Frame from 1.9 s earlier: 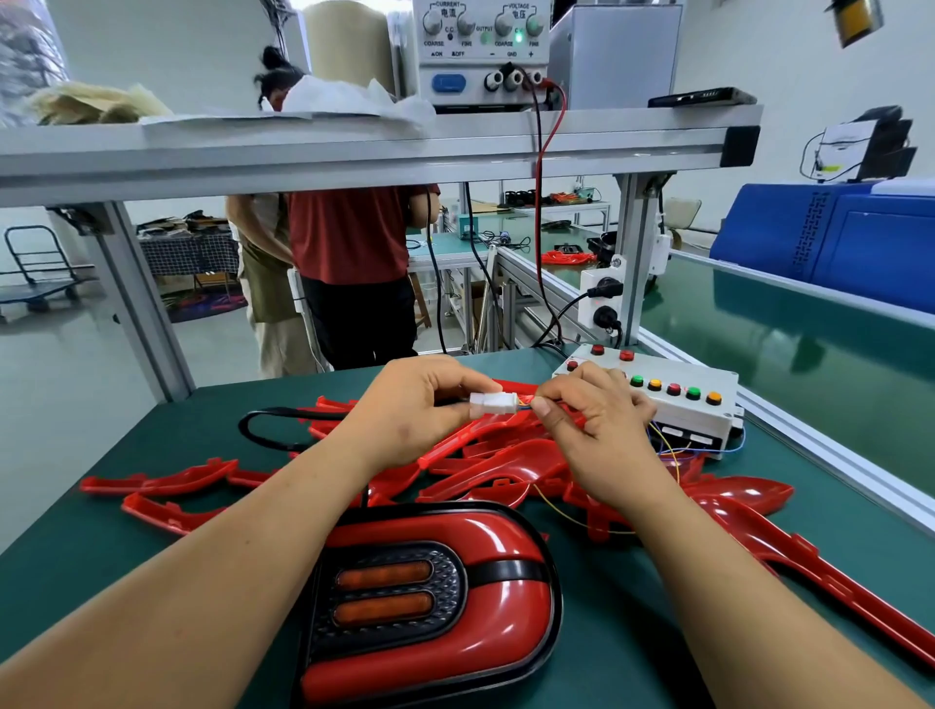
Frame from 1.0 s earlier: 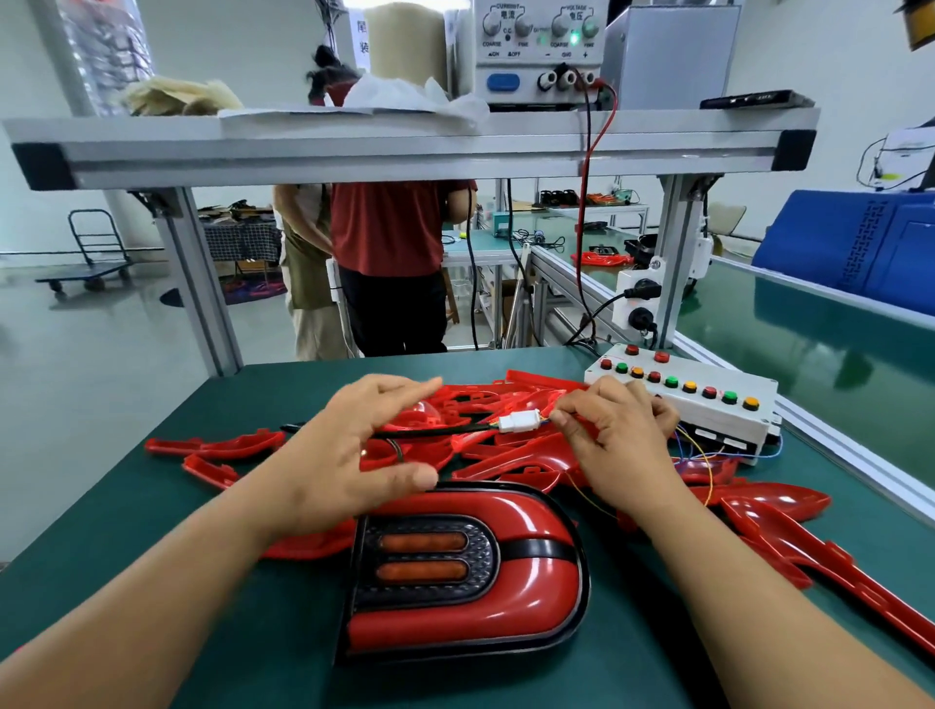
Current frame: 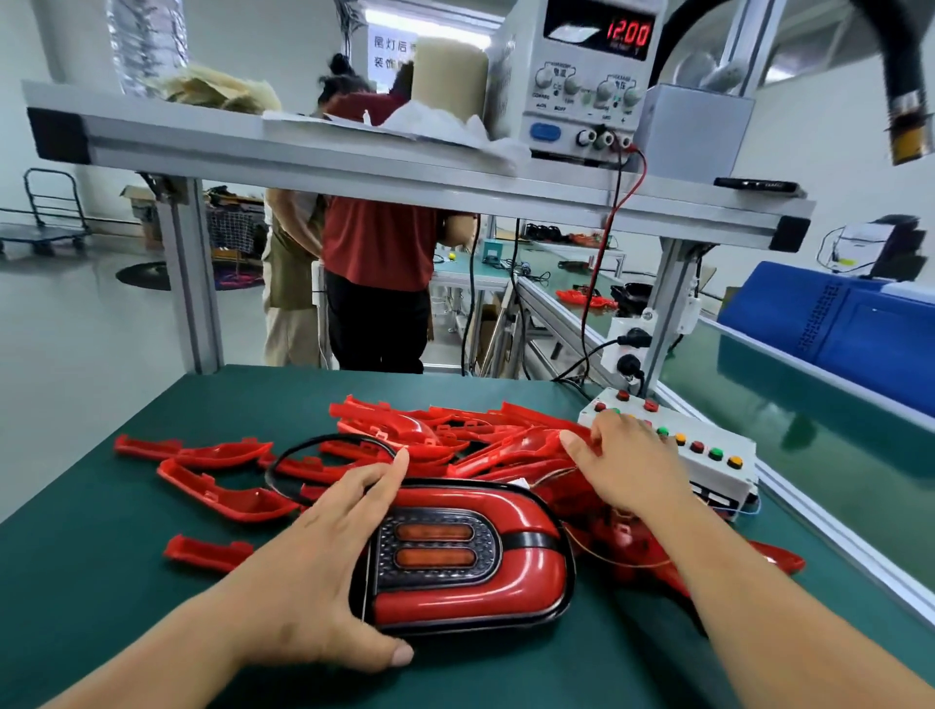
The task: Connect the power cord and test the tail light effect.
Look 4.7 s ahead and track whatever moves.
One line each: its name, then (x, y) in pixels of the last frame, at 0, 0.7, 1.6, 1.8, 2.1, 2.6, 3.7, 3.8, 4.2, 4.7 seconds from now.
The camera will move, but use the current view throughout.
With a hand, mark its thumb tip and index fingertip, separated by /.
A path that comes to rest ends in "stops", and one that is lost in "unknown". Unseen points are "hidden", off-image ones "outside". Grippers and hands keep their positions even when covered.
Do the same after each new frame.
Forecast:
left hand: (415, 667)/(395, 440) (427, 638)/(399, 436) (426, 644)/(401, 442) (427, 640)/(400, 441) stops
right hand: (565, 431)/(597, 444) (552, 426)/(586, 416) (553, 427)/(586, 420) (553, 428)/(585, 422) (552, 429)/(579, 417) (547, 424)/(583, 426) (560, 417)/(587, 417) (570, 417)/(594, 419) (640, 440)/(670, 465) (639, 454)/(670, 457)

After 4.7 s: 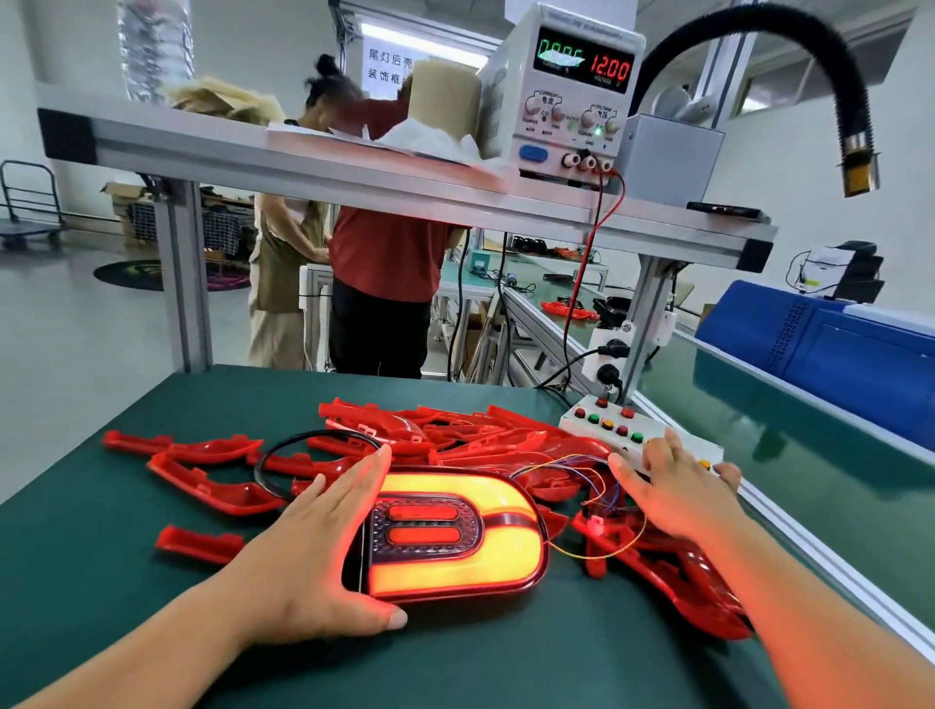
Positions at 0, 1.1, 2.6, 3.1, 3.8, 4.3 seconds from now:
right hand: (614, 455)/(644, 461) (598, 445)/(627, 462) (563, 437)/(598, 444) (540, 426)/(567, 433) (553, 429)/(595, 414) (586, 447)/(633, 441)

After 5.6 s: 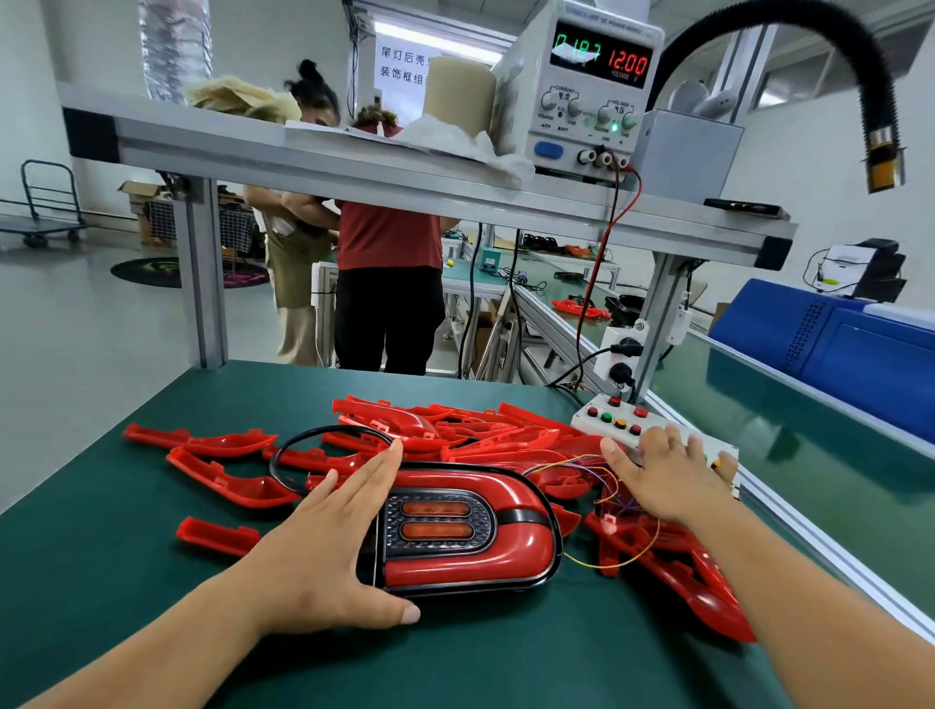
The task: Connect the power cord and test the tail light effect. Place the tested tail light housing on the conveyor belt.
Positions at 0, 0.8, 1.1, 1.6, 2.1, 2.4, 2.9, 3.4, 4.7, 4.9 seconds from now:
red and black tail light with cord: (462, 528) (462, 528) (462, 528) (462, 528) (462, 528) (466, 534) (474, 513) (476, 404) (483, 399) (493, 417)
white test connector with thin colored wires: hidden hidden (503, 445) (522, 423) (528, 430) hidden hidden hidden hidden hidden
left hand: (423, 615)/(399, 433) (417, 477)/(410, 404) (478, 425)/(486, 397) (522, 424)/(509, 421) (515, 435)/(507, 391) (448, 306)/(456, 290) (366, 182)/(356, 164) (301, 370)/(301, 366) (371, 328)/(416, 356) (445, 367)/(465, 377)
right hand: (603, 437)/(641, 444) (516, 467)/(523, 464) (524, 428)/(535, 433) (529, 420)/(527, 424) (545, 424)/(535, 425) (477, 466)/(484, 475) (467, 474)/(468, 465) (502, 385)/(466, 405) (512, 382)/(497, 376) (514, 387)/(515, 394)

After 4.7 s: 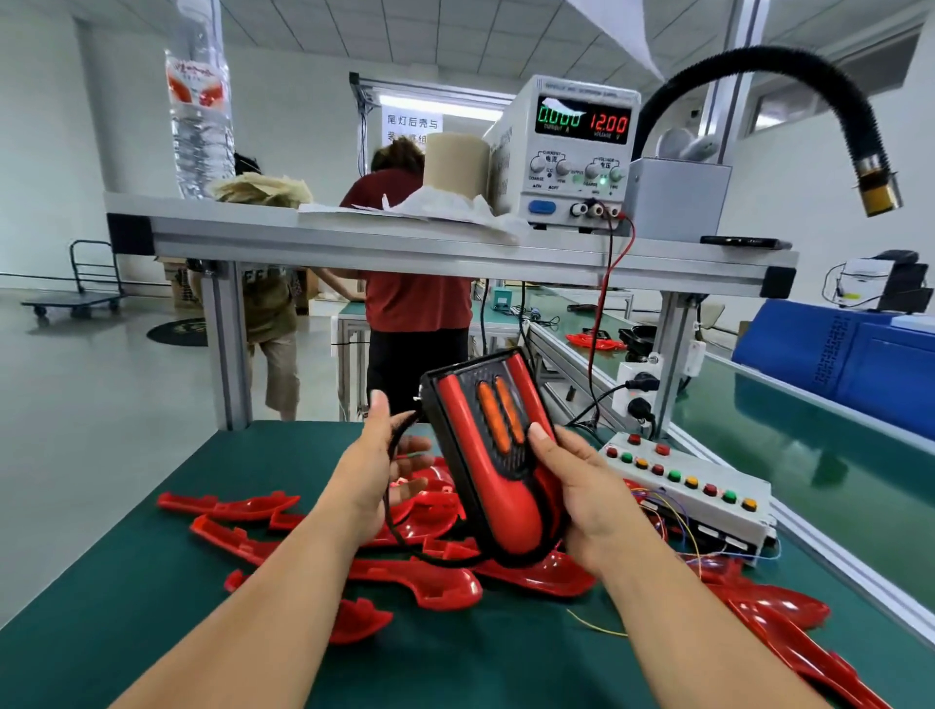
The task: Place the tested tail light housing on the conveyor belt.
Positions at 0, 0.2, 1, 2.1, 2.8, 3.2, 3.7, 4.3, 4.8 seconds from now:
red and black tail light with cord: (494, 453) (506, 470) (659, 452) (934, 463) (882, 394) (916, 402) (934, 382) outside hidden
left hand: (383, 388)/(428, 411) (456, 422)/(477, 429) (584, 461)/(593, 425) (831, 473)/(838, 456) (821, 388)/(788, 369) (808, 430)/(851, 420) (826, 405)/(820, 375) outside unknown
right hand: (521, 435)/(507, 429) (526, 437)/(528, 443) (697, 465)/(665, 450) outside (893, 432)/(870, 414) outside outside outside unknown

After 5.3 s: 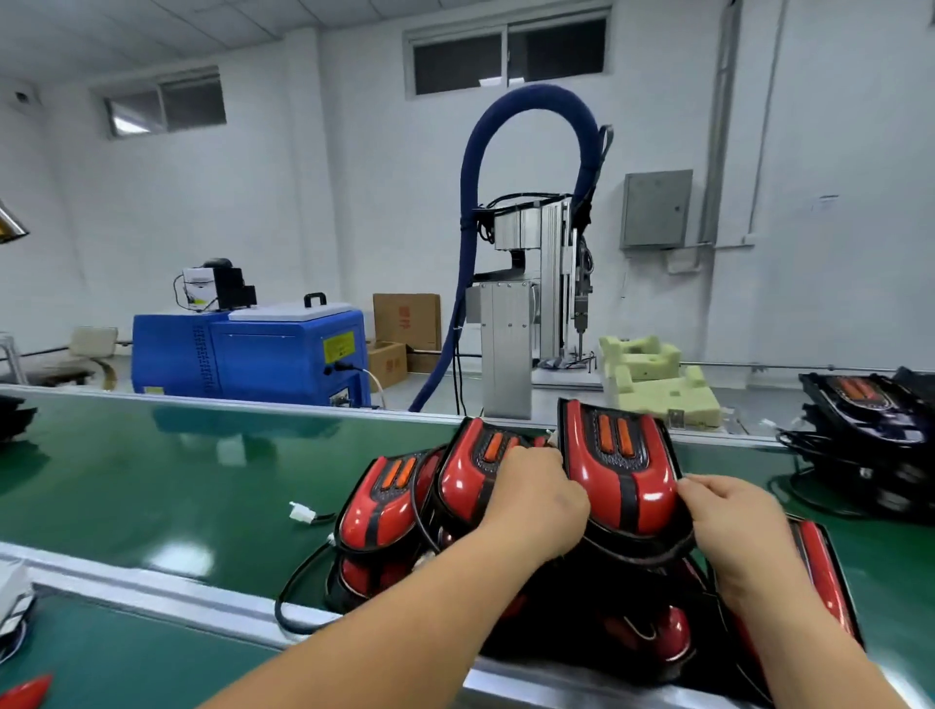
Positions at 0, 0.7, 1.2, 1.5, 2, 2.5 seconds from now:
red and black tail light with cord: (619, 471) (630, 481) (622, 481) (583, 479) (572, 480) (575, 481)
red and black tail light with cord: (479, 469) (479, 469) (447, 501) (459, 490) (452, 490) (455, 480)
left hand: (561, 479)/(580, 480) (584, 475)/(566, 469) (507, 452)/(476, 424) (482, 435)/(468, 436) (458, 606)/(490, 446) (479, 561)/(473, 442)
right hand: (675, 485)/(661, 482) (680, 503)/(664, 516) (678, 511)/(648, 479) (642, 496)/(608, 465) (634, 486)/(606, 457) (634, 490)/(608, 457)

